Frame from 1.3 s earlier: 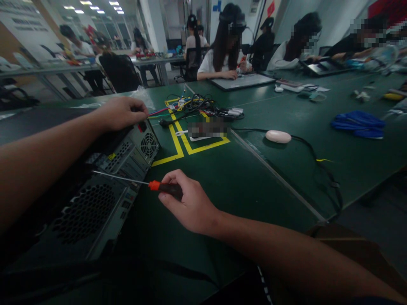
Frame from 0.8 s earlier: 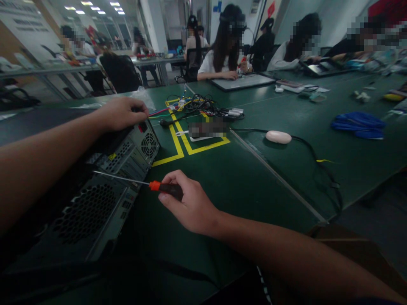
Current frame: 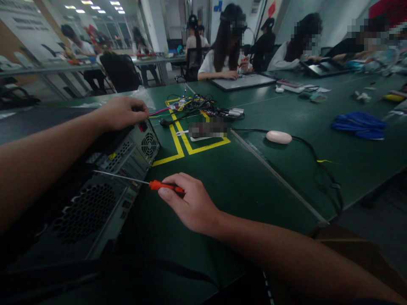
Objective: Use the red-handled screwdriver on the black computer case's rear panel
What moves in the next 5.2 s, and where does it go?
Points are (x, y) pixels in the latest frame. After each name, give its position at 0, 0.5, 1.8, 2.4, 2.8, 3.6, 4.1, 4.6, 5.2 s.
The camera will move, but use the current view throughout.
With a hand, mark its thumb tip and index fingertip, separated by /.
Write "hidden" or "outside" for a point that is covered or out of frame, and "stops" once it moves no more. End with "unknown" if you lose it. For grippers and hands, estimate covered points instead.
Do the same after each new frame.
left hand: (148, 115)/(147, 118) (146, 116)/(147, 117) (147, 115)/(146, 118) (147, 115)/(146, 118) (148, 116)/(146, 118) (147, 113)/(144, 114) (146, 107)/(133, 109) (145, 107)/(133, 109) (141, 110)/(127, 111)
right hand: (157, 189)/(159, 189) (160, 196)/(161, 188) (158, 190)/(158, 188) (162, 195)/(162, 188) (161, 186)/(161, 185) (163, 194)/(169, 185) (159, 190)/(169, 184) (156, 198)/(167, 185) (164, 194)/(169, 187)

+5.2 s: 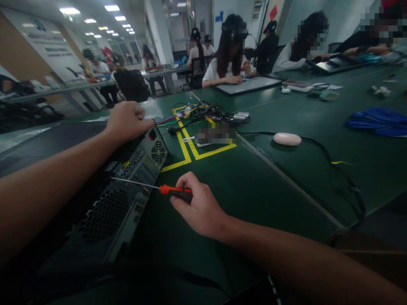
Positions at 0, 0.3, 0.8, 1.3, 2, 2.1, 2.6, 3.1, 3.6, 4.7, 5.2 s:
left hand: (151, 121)/(138, 122) (151, 120)/(139, 125) (154, 123)/(147, 120) (156, 129)/(150, 120) (155, 127)/(151, 122) (154, 128)/(152, 122) (155, 124)/(152, 121) (155, 125)/(153, 121) (153, 122)/(152, 119) (154, 125)/(152, 121) (154, 125)/(153, 121)
right hand: (173, 199)/(177, 192) (169, 199)/(177, 192) (168, 192)/(174, 192) (173, 201)/(175, 192) (172, 199)/(175, 194) (171, 199)/(174, 194) (168, 196)/(173, 193) (167, 207)/(172, 192) (169, 199)/(172, 193) (171, 202)/(174, 195) (169, 195)/(170, 196)

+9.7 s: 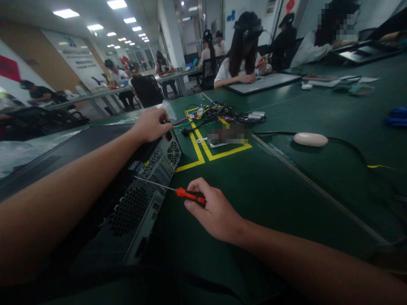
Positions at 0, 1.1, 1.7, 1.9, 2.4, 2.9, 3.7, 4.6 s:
right hand: (187, 203)/(187, 196) (188, 204)/(188, 195) (186, 196)/(184, 195) (184, 195)/(183, 195) (186, 200)/(189, 194) (187, 202)/(190, 194) (182, 201)/(186, 194) (184, 200)/(187, 193)

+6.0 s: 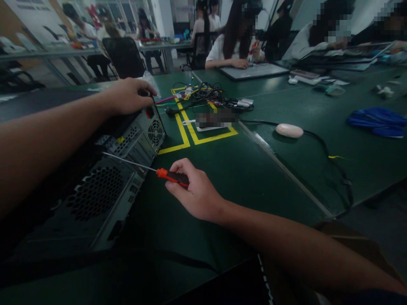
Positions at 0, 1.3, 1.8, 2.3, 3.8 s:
right hand: (166, 184)/(170, 176) (167, 176)/(167, 179) (168, 184)/(170, 176) stops

